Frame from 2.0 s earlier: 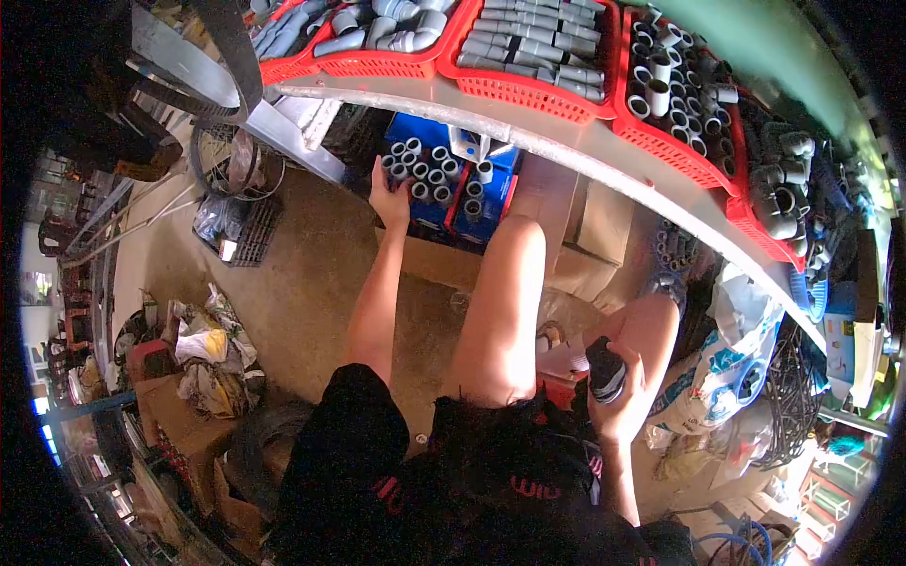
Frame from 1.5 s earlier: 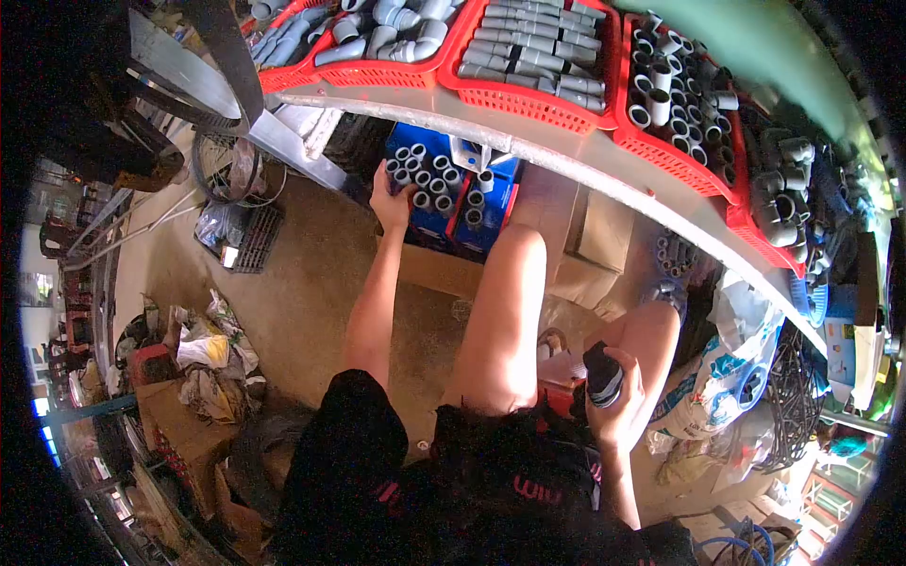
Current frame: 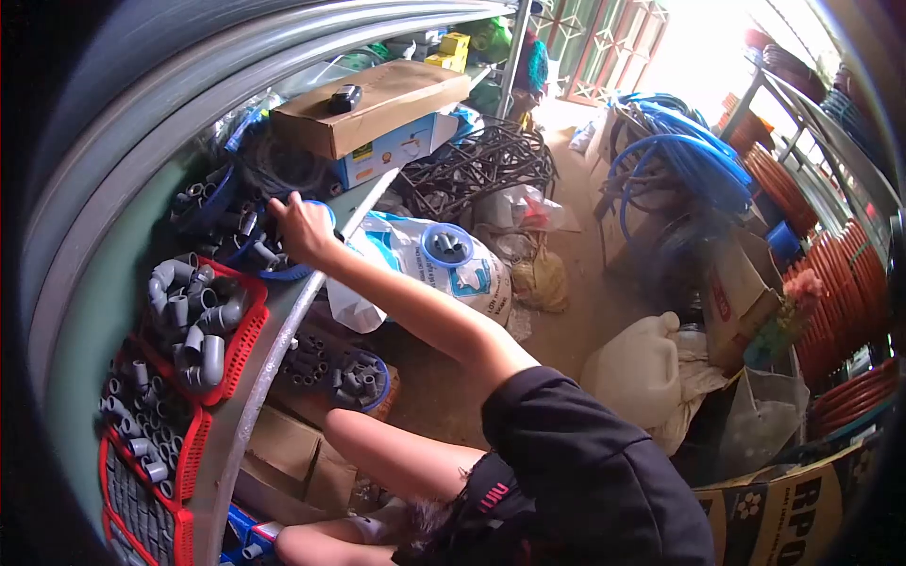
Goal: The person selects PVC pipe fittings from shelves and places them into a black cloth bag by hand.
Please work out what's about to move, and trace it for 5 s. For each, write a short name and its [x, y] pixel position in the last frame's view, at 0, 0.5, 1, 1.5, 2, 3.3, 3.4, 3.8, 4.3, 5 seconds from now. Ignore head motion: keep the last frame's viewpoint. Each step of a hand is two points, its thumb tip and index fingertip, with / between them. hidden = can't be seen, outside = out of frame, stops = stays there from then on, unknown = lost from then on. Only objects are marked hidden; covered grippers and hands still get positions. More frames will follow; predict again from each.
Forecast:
black cloth: [273, 377] [332, 537] outside [355, 491] [345, 525] outside outside [350, 547] [331, 509] [338, 498]
left hand: [275, 505]/[254, 494] [304, 553]/[294, 529] outside/[332, 556] outside/[317, 549] outside/[367, 564] outside/[334, 563] outside/[348, 565] outside outside outside
right hand: [285, 238]/[276, 219] [349, 538]/[291, 523] outside/[319, 562] [341, 493]/[331, 472] [337, 530]/[324, 512] outside outside/[306, 560] [348, 558]/[326, 529] [339, 514]/[323, 501] [335, 497]/[327, 480]

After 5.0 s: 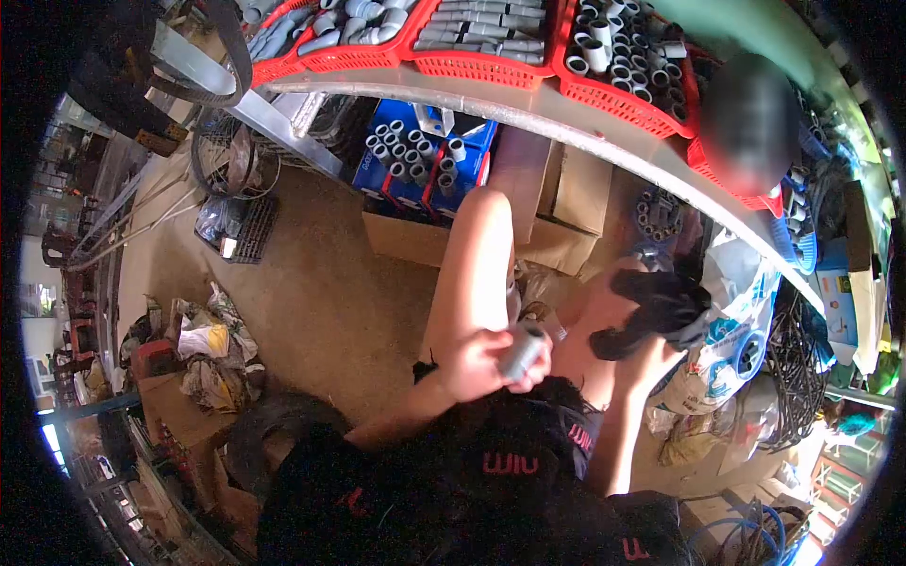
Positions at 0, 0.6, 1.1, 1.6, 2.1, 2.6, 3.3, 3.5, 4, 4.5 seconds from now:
black cloth: [657, 311] [695, 344] [735, 328] [791, 224] [804, 246] [627, 367] [658, 303] [679, 358] [649, 330] [586, 348]
gray PVC coupling: [521, 352] [364, 161] [370, 152] [370, 152] hidden hidden hidden hidden hidden hidden
gray PVC coupling: hidden hidden hidden hidden [823, 238] [575, 315] [592, 364] [580, 333] [572, 349] [579, 359]
left hand: [505, 325]/[539, 338] [370, 166]/[361, 159] [366, 166]/[358, 160] [394, 232]/[389, 220] [516, 256]/[516, 234] [562, 303]/[588, 306] [591, 331]/[597, 333] [567, 307]/[597, 316] [573, 318]/[587, 326] [558, 320]/[584, 308]
right hand: [664, 311]/[676, 302] [706, 344]/[703, 343] [767, 339]/[756, 313] [797, 205]/[806, 210] [805, 234]/[806, 243] [647, 358]/[637, 327] [647, 314]/[682, 292] [663, 337]/[686, 313] [676, 305]/[678, 290] [566, 351]/[608, 322]

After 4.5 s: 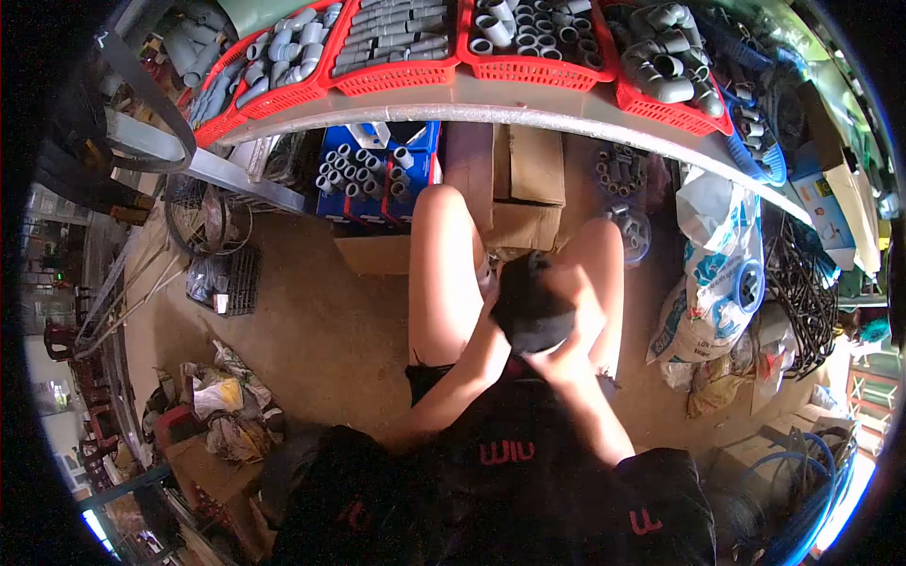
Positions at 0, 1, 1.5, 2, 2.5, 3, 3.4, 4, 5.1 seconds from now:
black cloth: [532, 304] [650, 237] [576, 277] [608, 305] [608, 256] [545, 293] [631, 295] [673, 310] [662, 306]
gray PVC coupling: [535, 318] [552, 334] [538, 314] [527, 297] [510, 309] [385, 255] [335, 233] [333, 193] [354, 189]
left hand: [504, 286]/[534, 270] [537, 300]/[569, 319] [515, 288]/[530, 274] [486, 261]/[537, 275] [496, 262]/[526, 300] [487, 278]/[523, 278] [318, 228]/[334, 221] [338, 196]/[324, 191] [366, 194]/[342, 187]
right hand: [515, 312]/[547, 272] [637, 245]/[650, 226] [523, 297]/[585, 255] [571, 325]/[583, 276] [614, 237]/[592, 237] [512, 309]/[559, 259] [648, 282]/[649, 269] [672, 300]/[682, 293] [667, 295]/[674, 290]

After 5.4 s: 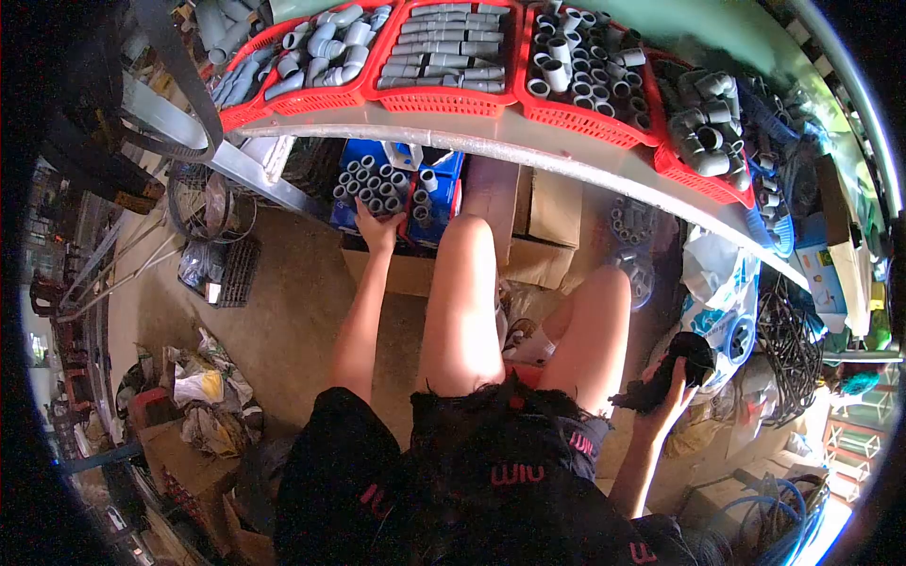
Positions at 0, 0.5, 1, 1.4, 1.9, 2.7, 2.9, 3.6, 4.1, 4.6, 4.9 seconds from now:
black cloth: [672, 371] [702, 359] [784, 222] [764, 199] [791, 210] [535, 391] [537, 381] [559, 366] [581, 347] [563, 385] [580, 364]
gray PVC coupling: hidden hidden hidden hidden hidden [527, 355] [501, 366] [554, 329] [542, 337] [563, 334] [569, 328]
left hand: [403, 214]/[361, 193] [400, 212]/[361, 196] [375, 311]/[363, 301] [369, 327]/[355, 316] [377, 310]/[368, 298] [526, 348]/[531, 348] [488, 331]/[507, 348] [539, 312]/[551, 318] [533, 278]/[561, 311] [514, 280]/[568, 314] [541, 272]/[572, 314]
right hand: [680, 362]/[685, 353] [708, 355]/[721, 348] [784, 233]/[795, 200] [773, 212]/[773, 196] [780, 215]/[797, 201] [538, 398]/[540, 362] [540, 389]/[539, 366] [556, 361]/[573, 335] [571, 346]/[589, 330] [574, 376]/[587, 354] [574, 360]/[594, 339]

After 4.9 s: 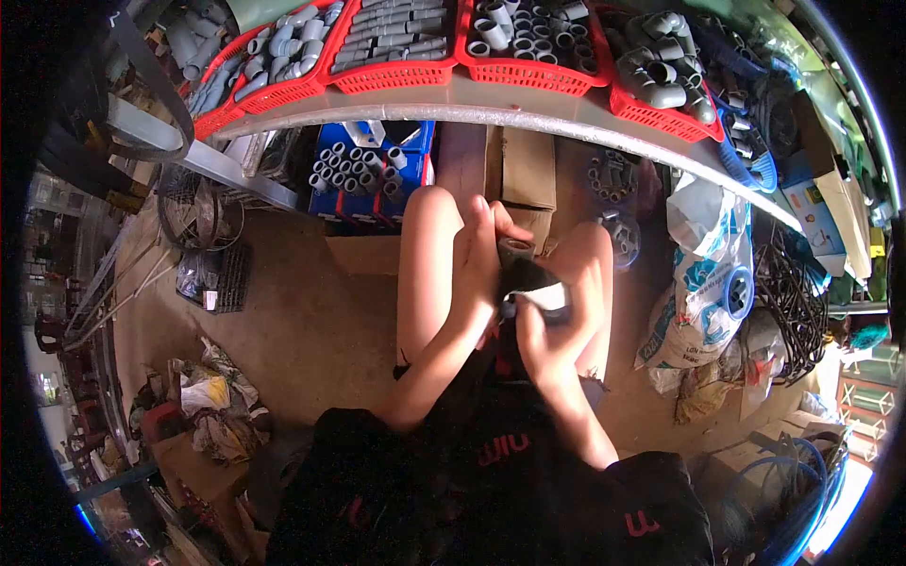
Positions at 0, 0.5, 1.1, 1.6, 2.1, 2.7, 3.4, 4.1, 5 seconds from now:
black cloth: [532, 294] [559, 283] [616, 292] [594, 220] [549, 271] [563, 290] [537, 295] [565, 307] [599, 294]
gray PVC coupling: [514, 256] [521, 295] [507, 272] [523, 286] hidden hidden hidden [520, 300] hidden
left hand: [472, 199]/[519, 245] [498, 214]/[525, 257] [510, 221]/[528, 239] [505, 221]/[534, 229] [495, 232]/[510, 257] [536, 257]/[536, 280] [501, 257]/[522, 267] [528, 295]/[536, 273] [539, 284]/[556, 283]
right hand: [527, 292]/[542, 264] [554, 286]/[563, 251] [650, 257]/[659, 239] [604, 201]/[648, 177] [530, 287]/[572, 255] [554, 293]/[598, 280] [519, 304]/[567, 281] [546, 305]/[594, 288] [576, 298]/[630, 278]

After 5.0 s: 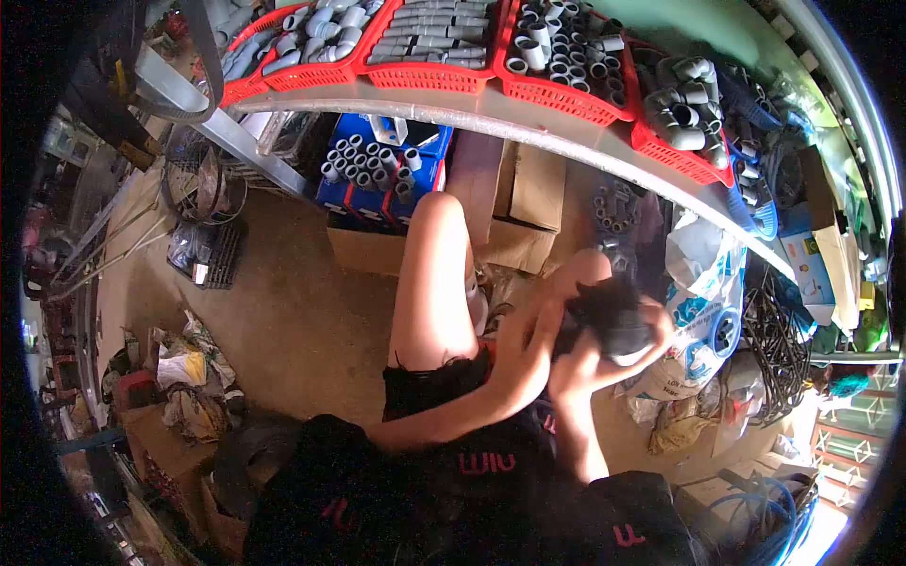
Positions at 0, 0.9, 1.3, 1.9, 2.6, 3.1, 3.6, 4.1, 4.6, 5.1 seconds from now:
black cloth: [610, 318] [637, 302] [599, 290] [621, 272] [540, 315] [522, 326] [613, 327] [676, 334] [704, 315] [773, 209]
gray PVC coupling: hidden [580, 340] [551, 326] [503, 303] [482, 288] [388, 230] [348, 205] [334, 181] stops
left hand: [555, 303]/[568, 303] [587, 318]/[595, 298] [551, 281]/[560, 286] [540, 329]/[518, 284] [496, 315]/[515, 264] [493, 320]/[515, 274] [356, 204]/[356, 208] [345, 184]/[330, 181] [334, 196]/[317, 191] [293, 233]/[289, 225]
right hand: [588, 320]/[642, 307] [613, 316]/[667, 305] [578, 304]/[630, 274] [639, 258]/[642, 246] [529, 339]/[560, 297] [514, 341]/[534, 305] [639, 304]/[619, 289] [715, 328]/[694, 308] [752, 302]/[736, 288] [752, 179]/[749, 156]

